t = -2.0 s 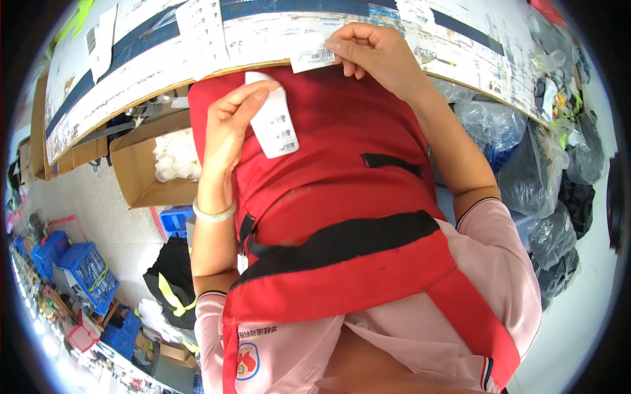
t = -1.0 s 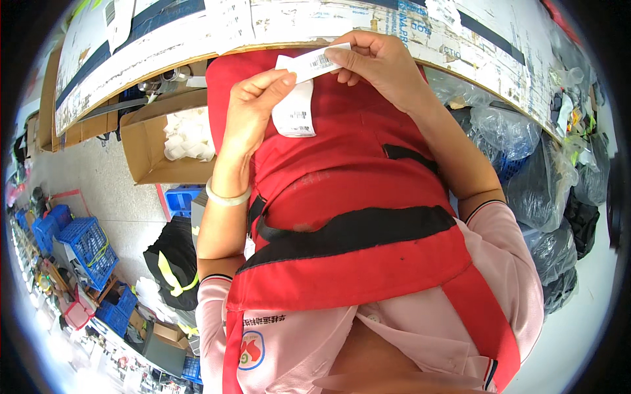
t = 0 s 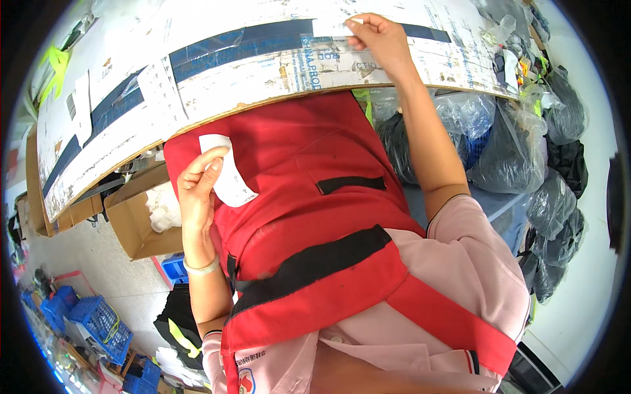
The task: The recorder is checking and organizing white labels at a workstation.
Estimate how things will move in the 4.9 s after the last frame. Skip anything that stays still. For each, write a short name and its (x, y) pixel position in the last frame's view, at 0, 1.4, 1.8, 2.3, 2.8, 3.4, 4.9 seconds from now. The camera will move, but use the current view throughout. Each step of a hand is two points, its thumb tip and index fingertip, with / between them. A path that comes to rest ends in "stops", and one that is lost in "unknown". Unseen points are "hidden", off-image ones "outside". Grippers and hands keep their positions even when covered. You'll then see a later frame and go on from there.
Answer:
white barcode label strip: (228, 175) (238, 152) (234, 161) (236, 162) (235, 165) (235, 169) (235, 171)
small white barcode label: hidden (234, 138) (238, 92) (237, 92) (235, 93) (227, 105) (345, 62)
left hand: (219, 163)/(222, 148) (214, 152)/(236, 152) (204, 141)/(228, 142) (211, 143)/(231, 143) unknown
right hand: (347, 25)/(344, 25) (246, 125)/(246, 124) (250, 81)/(254, 84) (248, 80)/(253, 82) (246, 82)/(252, 83) (240, 93)/(241, 97) (350, 64)/(348, 59)

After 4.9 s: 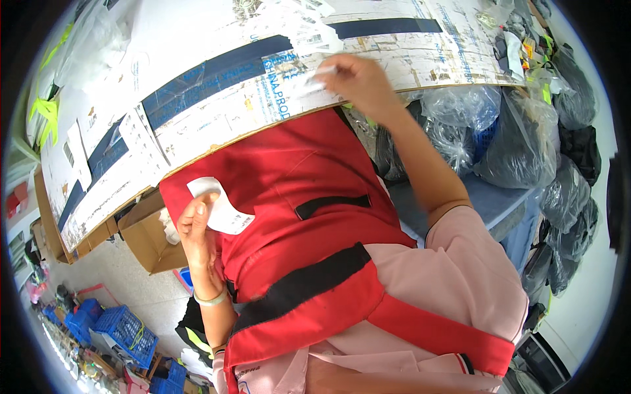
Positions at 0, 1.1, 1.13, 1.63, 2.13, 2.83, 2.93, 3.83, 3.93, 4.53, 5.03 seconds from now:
white barcode label strip: (221, 209) (199, 189) (199, 187) (205, 197) (210, 198) (214, 197) (214, 197) (222, 196) (219, 198) (194, 189) (203, 195)
small white barcode label: hidden (211, 197) (212, 198) (208, 133) (208, 131) (208, 133) (207, 134) (324, 37) hidden hidden hidden
small white barcode label: hidden hidden hidden hidden hidden hidden hidden hidden hidden (215, 193) (208, 134)
left hand: (201, 205)/(211, 194) (224, 198)/(223, 188) (224, 199)/(224, 188) (188, 191)/(215, 188) (196, 189)/(217, 187) (201, 188)/(220, 186) (201, 188)/(220, 186) (217, 192)/(219, 182) (215, 194)/(217, 185) (219, 197)/(222, 191) (189, 192)/(213, 189)
right hand: (321, 82)/(319, 75) (223, 188)/(226, 186) (222, 187)/(225, 184) (218, 122)/(222, 123) (216, 120)/(222, 119) (215, 122)/(222, 120) (214, 124)/(221, 123) (332, 41)/(350, 30) (291, 69)/(305, 60) (219, 179)/(221, 177) (215, 122)/(220, 121)

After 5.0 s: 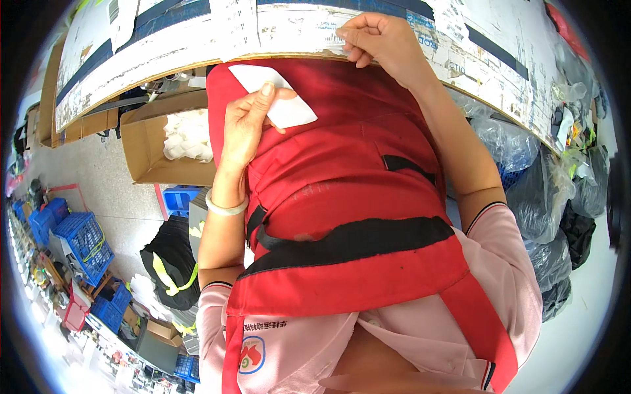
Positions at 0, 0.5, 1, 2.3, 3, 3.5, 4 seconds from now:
white barcode label strip: (279, 98) (282, 100) (286, 102) (226, 121) hidden hidden hidden
small white barcode label: (321, 38) (318, 38) (317, 38) (442, 20) hidden hidden hidden
left hand: (267, 85)/(291, 97) (276, 90)/(296, 99) (282, 92)/(299, 102) (219, 117)/(218, 98) (175, 105)/(180, 105) (231, 19)/(215, 9) (216, 21)/(213, 15)
right hand: (343, 31)/(340, 34) (338, 29)/(339, 34) (337, 30)/(338, 33) (449, 34)/(458, 37) (463, 25)/(463, 19) (405, 30)/(400, 24) (247, 57)/(238, 31)

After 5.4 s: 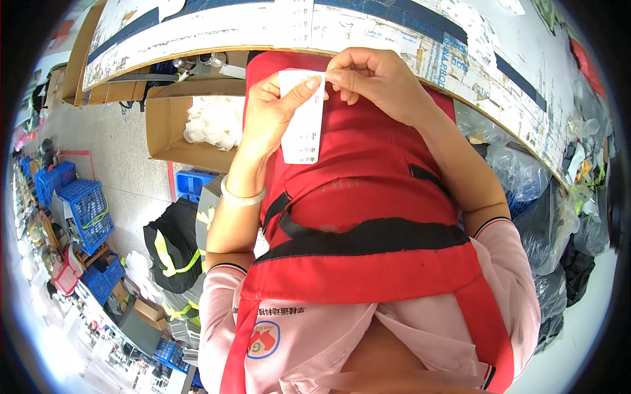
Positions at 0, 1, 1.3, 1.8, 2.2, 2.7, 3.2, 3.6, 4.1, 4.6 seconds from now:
white barcode label strip: (302, 118) (312, 123) (329, 123) (330, 109) (331, 110) (333, 112) (333, 113) (331, 114) (339, 113) (344, 109)
small white barcode label: hidden hidden (337, 82) (367, 46) (363, 42) (363, 42) (360, 44) (401, 40) (477, 49) hidden
left hand: (315, 84)/(321, 84) (328, 97)/(327, 92) (337, 94)/(341, 91) (319, 81)/(328, 80) (320, 81)/(328, 80) (323, 83)/(330, 81) (324, 82)/(333, 81) (319, 83)/(326, 85) (324, 79)/(332, 81) (335, 82)/(342, 80)
right hand: (335, 74)/(329, 78) (344, 85)/(336, 91) (354, 80)/(348, 85) (387, 43)/(385, 48) (380, 39)/(381, 44) (383, 39)/(385, 47) (380, 40)/(382, 49) (418, 38)/(416, 44) (479, 57)/(492, 69) (362, 81)/(358, 83)

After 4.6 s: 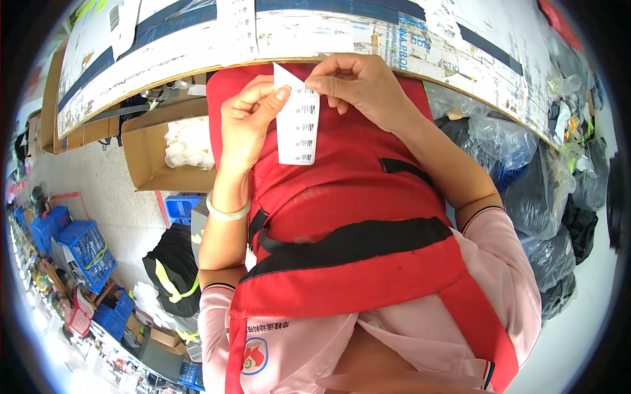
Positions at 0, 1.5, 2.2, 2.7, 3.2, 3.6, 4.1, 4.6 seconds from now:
small white barcode label: (302, 90) (315, 41) (313, 41) (320, 40) (438, 23) hidden hidden hidden
small white barcode label: hidden hidden hidden hidden hidden hidden (291, 101) (313, 52)
left hand: (285, 91)/(294, 86) (276, 78)/(288, 85) (278, 79)/(290, 87) (279, 78)/(292, 87) (270, 79)/(281, 81) (272, 77)/(287, 82) (300, 110)/(302, 94) (285, 87)/(300, 90)
right hand: (314, 83)/(311, 85) (327, 34)/(330, 37) (332, 33)/(335, 38) (336, 36)/(335, 37) (450, 34)/(457, 37) (307, 113)/(310, 117) (311, 93)/(311, 97) (330, 50)/(331, 52)

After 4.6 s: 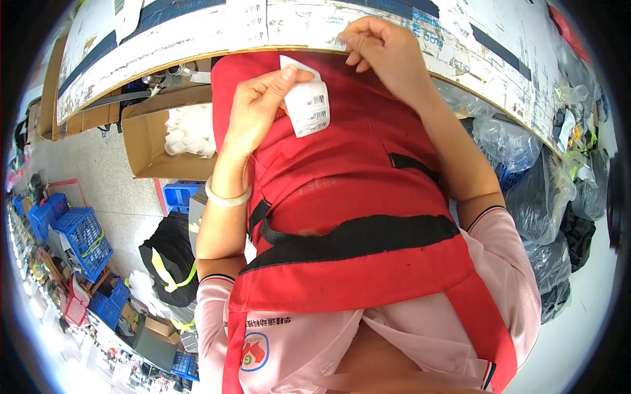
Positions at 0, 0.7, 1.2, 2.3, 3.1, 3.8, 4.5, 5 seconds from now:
white barcode label strip: (307, 100) (298, 98) (298, 98) (298, 101) (301, 97) (312, 102) (304, 114) (298, 109)
small white barcode label: (325, 40) (329, 30) (327, 31) (326, 44) (433, 18) hidden hidden hidden
small white barcode label: hidden hidden hidden hidden hidden (301, 84) (335, 35) (328, 30)
left hand: (296, 74)/(310, 78) (288, 67)/(300, 67) (289, 69)/(301, 67) (287, 70)/(299, 70) (286, 77)/(296, 67) (298, 91)/(304, 79) (278, 74)/(303, 86) (277, 73)/(300, 83)
right hand: (344, 40)/(344, 42) (347, 23)/(352, 32) (345, 22)/(350, 30) (347, 35)/(347, 38) (443, 27)/(443, 25) (320, 93)/(319, 95) (354, 28)/(351, 32) (346, 23)/(349, 30)

